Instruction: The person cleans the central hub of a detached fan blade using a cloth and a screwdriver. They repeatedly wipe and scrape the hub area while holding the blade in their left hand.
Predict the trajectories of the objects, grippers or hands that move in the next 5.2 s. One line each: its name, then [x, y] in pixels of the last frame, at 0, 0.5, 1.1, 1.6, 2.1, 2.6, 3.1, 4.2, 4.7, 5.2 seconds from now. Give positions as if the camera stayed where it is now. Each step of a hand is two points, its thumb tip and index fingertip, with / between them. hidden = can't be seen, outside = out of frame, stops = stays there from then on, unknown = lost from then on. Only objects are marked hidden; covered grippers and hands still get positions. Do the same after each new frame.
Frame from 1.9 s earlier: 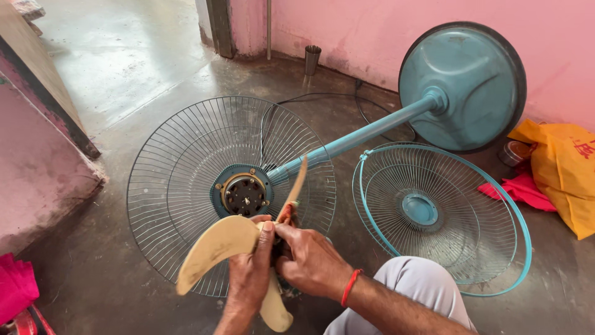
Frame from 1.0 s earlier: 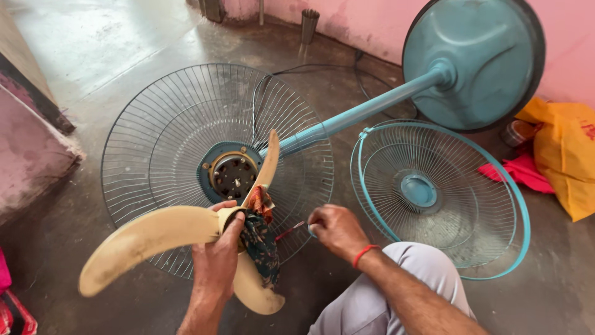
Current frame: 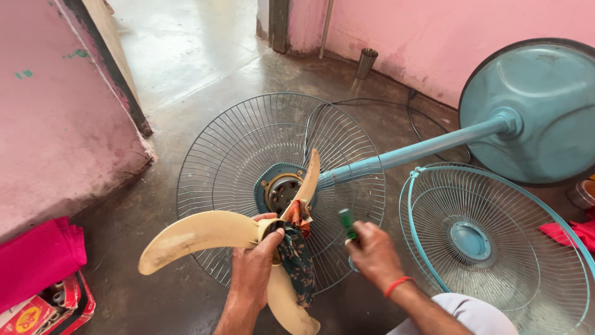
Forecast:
beige three-bladed fan propeller: [271, 234] [282, 239] [288, 239] [290, 242] [294, 240] [297, 241] [286, 232] [294, 243] [300, 244] [293, 237]
dark green and orange patterned cloth: [297, 249] [306, 258] [308, 261] [310, 264] [309, 264] [311, 268] [301, 258] [310, 270] [310, 280] [306, 267]
green-handled screwdriver: [350, 228] [361, 256] [342, 274] [348, 272] [337, 270] [345, 259] [378, 246] [355, 252] [326, 249] [338, 232]
left hand: [281, 231]/[276, 216] [292, 241]/[285, 221] [299, 244]/[292, 222] [301, 243]/[296, 225] [300, 247]/[300, 225] [304, 247]/[303, 227] [287, 241]/[289, 219] [304, 248]/[303, 230] [308, 251]/[309, 234] [299, 247]/[299, 225]
right hand: [349, 241]/[352, 237] [331, 252]/[334, 246] [320, 266]/[317, 256] [323, 265]/[322, 253] [315, 264]/[314, 252] [320, 253]/[320, 244] [348, 249]/[346, 242] [324, 252]/[324, 244] [314, 253]/[317, 242] [335, 250]/[336, 244]

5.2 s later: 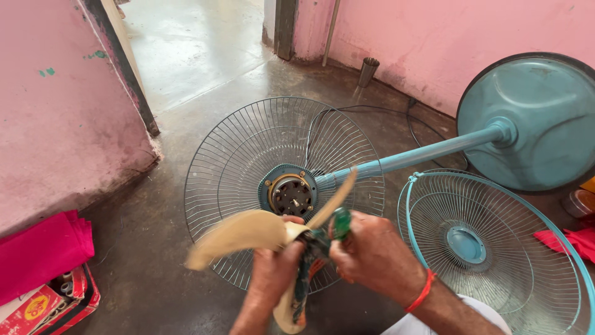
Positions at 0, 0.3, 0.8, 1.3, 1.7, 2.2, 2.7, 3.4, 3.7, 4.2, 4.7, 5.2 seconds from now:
dark green and orange patterned cloth: [309, 262] [310, 254] [329, 266] [337, 259] [341, 258] [341, 255] [337, 248] [314, 246] [309, 241] [314, 246] [311, 247] [315, 244]
green-handled screwdriver: [340, 228] [361, 228] [345, 227] [374, 221] [378, 215] [375, 217] [377, 213] [356, 243] [393, 243] [371, 258] [364, 251] [356, 258]
left hand: [302, 242]/[302, 222] [298, 235]/[295, 216] [290, 228]/[298, 218] [267, 216]/[301, 219] [258, 218]/[305, 222] [259, 222]/[305, 226] [274, 216]/[307, 226] [302, 232]/[301, 219] [299, 231]/[298, 219] [295, 236]/[298, 219] [293, 236]/[300, 220] [291, 227]/[300, 220]
right hand: [337, 245]/[338, 240] [342, 245]/[338, 228] [345, 248]/[348, 245] [361, 243]/[360, 241] [364, 237]/[362, 232] [361, 238]/[361, 232] [357, 232]/[352, 221] [330, 243]/[329, 231] [375, 248]/[364, 234] [362, 258]/[343, 247] [352, 244]/[332, 237] [340, 253]/[324, 241]

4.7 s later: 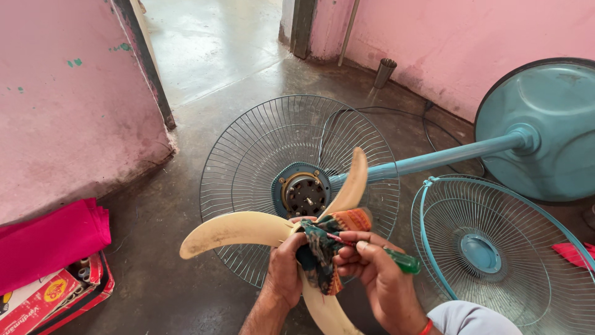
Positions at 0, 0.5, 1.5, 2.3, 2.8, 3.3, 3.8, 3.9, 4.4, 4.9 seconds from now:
dark green and orange patterned cloth: [324, 246] [328, 243] [326, 242] [321, 237] [322, 243] [323, 247] [317, 229] [317, 228] [324, 241] [325, 247]
green-handled screwdriver: [377, 252] [369, 259] [369, 269] [338, 279] [367, 251] [375, 224] [361, 258] [362, 255] [372, 238] [374, 241]
left hand: [306, 235]/[313, 219] [304, 226]/[313, 219] [301, 228]/[310, 220] [288, 218]/[308, 221] [288, 219]/[310, 219] [297, 221]/[314, 224] [288, 220]/[305, 216] [286, 220]/[305, 215] [291, 219]/[312, 222] [294, 221]/[315, 224]
right hand: [365, 245]/[344, 237] [353, 253]/[337, 240] [353, 264]/[339, 249] [330, 274]/[320, 254] [361, 243]/[340, 234] [366, 222]/[347, 222] [354, 247]/[337, 238] [355, 244]/[337, 236] [367, 230]/[347, 226] [368, 235]/[348, 231]

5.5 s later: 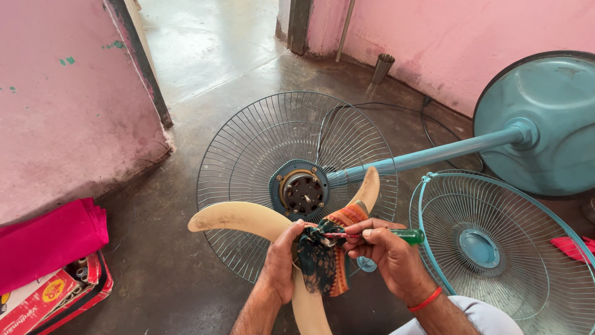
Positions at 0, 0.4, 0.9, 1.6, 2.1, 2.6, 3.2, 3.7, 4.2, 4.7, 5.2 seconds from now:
beige three-bladed fan propeller: [305, 239] [302, 236] [303, 236] [302, 237] [301, 234] [262, 222] [276, 224] [294, 228] [291, 234] [294, 235] [296, 236]
dark green and orange patterned cloth: [325, 249] [321, 232] [323, 228] [320, 240] [324, 243] [281, 209] [296, 219] [311, 228] [363, 238] [342, 241] [323, 242]
green-handled screwdriver: [377, 235] [349, 266] [328, 287] [363, 245] [377, 224] [374, 238] [338, 257] [335, 259] [327, 264] stops
left hand: [298, 220]/[318, 227] [290, 218]/[311, 221] [293, 220]/[308, 222] [287, 218]/[308, 219] [307, 223]/[311, 220] [254, 206]/[257, 199] [273, 210]/[276, 202] [291, 216]/[299, 211] [255, 212]/[301, 216] [257, 210]/[303, 212] [261, 208]/[302, 209]
right hand: [369, 232]/[350, 230] [338, 265]/[326, 246] [319, 281]/[315, 256] [354, 236]/[335, 230] [375, 216]/[355, 219] [369, 232]/[366, 234] [333, 254]/[332, 263] [305, 248]/[309, 210] [367, 220]/[371, 213] [345, 227]/[346, 218] [332, 250]/[327, 232]

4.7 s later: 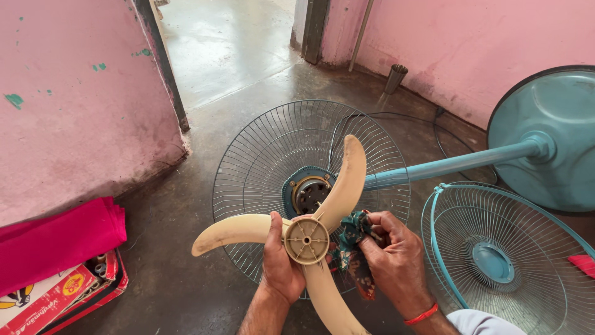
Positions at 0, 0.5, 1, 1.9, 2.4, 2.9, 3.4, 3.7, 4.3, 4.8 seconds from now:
beige three-bladed fan propeller: [306, 240] [308, 240] [313, 235] [295, 222] [299, 220] [289, 219] [298, 224] [302, 233] [320, 252] [326, 260]
dark green and orange patterned cloth: [354, 248] [335, 247] [314, 278] [313, 252] [313, 252] [305, 249] [310, 257] [311, 269] [327, 294] [327, 305]
green-handled screwdriver: [335, 269] [335, 269] [335, 269] [335, 269] [350, 252] [365, 237] [335, 311] outside outside outside
left hand: [270, 214]/[315, 218] [275, 212]/[315, 214] [285, 218]/[314, 215] [292, 235]/[292, 200] [293, 236]/[298, 202] [284, 234]/[287, 198] [289, 241]/[296, 203] [294, 250]/[300, 211] [311, 266]/[321, 230] [319, 272]/[326, 241]
right hand: [358, 233]/[358, 224] [344, 255]/[340, 237] [317, 266]/[310, 256] [352, 239]/[346, 233] [341, 277]/[335, 266] [374, 250]/[376, 241] [354, 300]/[338, 274] [352, 310]/[334, 285] [360, 322]/[343, 304] outside/[350, 317]

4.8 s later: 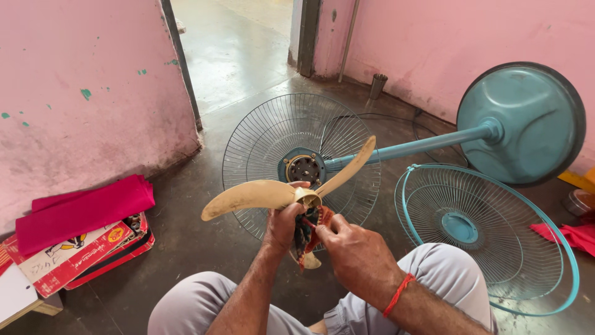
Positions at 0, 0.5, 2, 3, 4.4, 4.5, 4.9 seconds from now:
beige three-bladed fan propeller: [307, 200] [307, 199] [296, 200] [291, 197] [269, 197] [265, 198] [265, 199]
dark green and orange patterned cloth: [308, 233] [310, 233] [297, 234] [296, 231] [305, 216] [307, 225] [303, 230]
green-handled screwdriver: [318, 229] [320, 222] [316, 207] [313, 212] [339, 223] [336, 227] [340, 216]
left hand: [301, 208]/[307, 187] [302, 208]/[306, 184] [295, 200]/[296, 187] [292, 196]/[292, 185] [263, 187]/[262, 180] [261, 188]/[259, 182] [261, 191]/[258, 185]
right hand: [335, 248]/[321, 230] [344, 232]/[329, 221] [318, 218]/[308, 211] [316, 220]/[306, 213] [344, 223]/[334, 223] [343, 230]/[335, 229] [343, 224]/[341, 217]

